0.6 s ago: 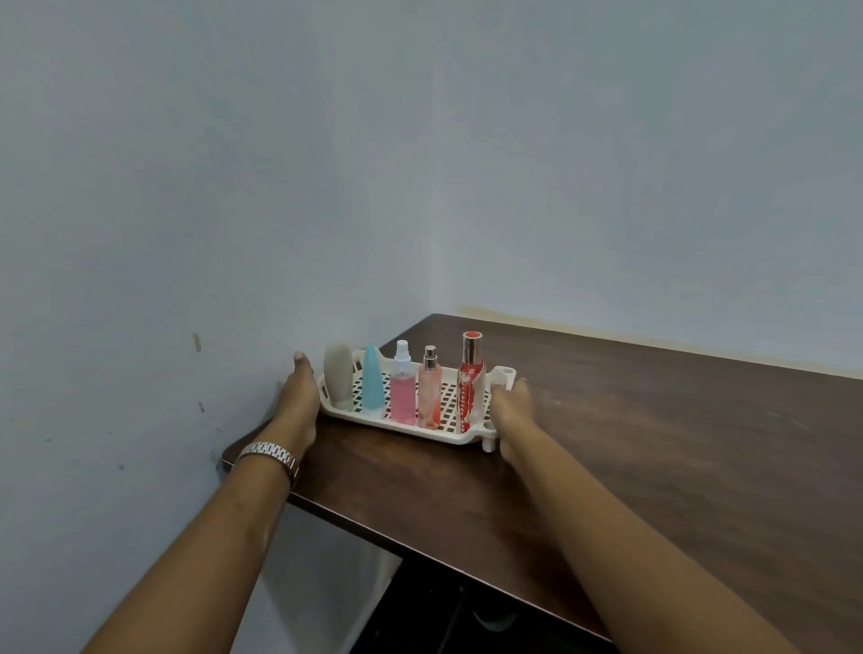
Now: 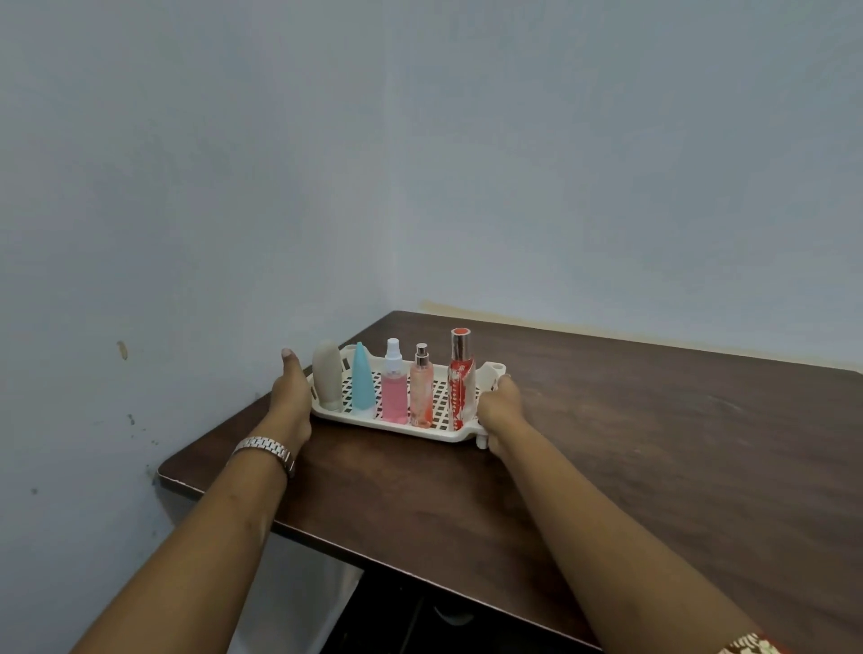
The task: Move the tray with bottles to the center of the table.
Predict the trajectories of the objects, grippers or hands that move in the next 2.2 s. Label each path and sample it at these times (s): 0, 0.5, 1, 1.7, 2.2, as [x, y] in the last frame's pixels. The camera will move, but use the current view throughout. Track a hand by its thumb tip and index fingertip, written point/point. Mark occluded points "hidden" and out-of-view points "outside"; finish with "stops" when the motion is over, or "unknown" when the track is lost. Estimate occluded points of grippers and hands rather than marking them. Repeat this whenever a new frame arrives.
white plastic tray with bottles: [406, 399] [543, 401] [640, 405] [656, 396] [649, 384]
left hand: [284, 348]/[300, 374] [430, 337]/[430, 363] [529, 341]/[528, 366] [555, 335]/[552, 366] [536, 315]/[550, 363]
right hand: [491, 400]/[487, 382] [635, 404]/[612, 395] [745, 415]/[716, 404] [760, 404]/[732, 396] [744, 389]/[720, 379]

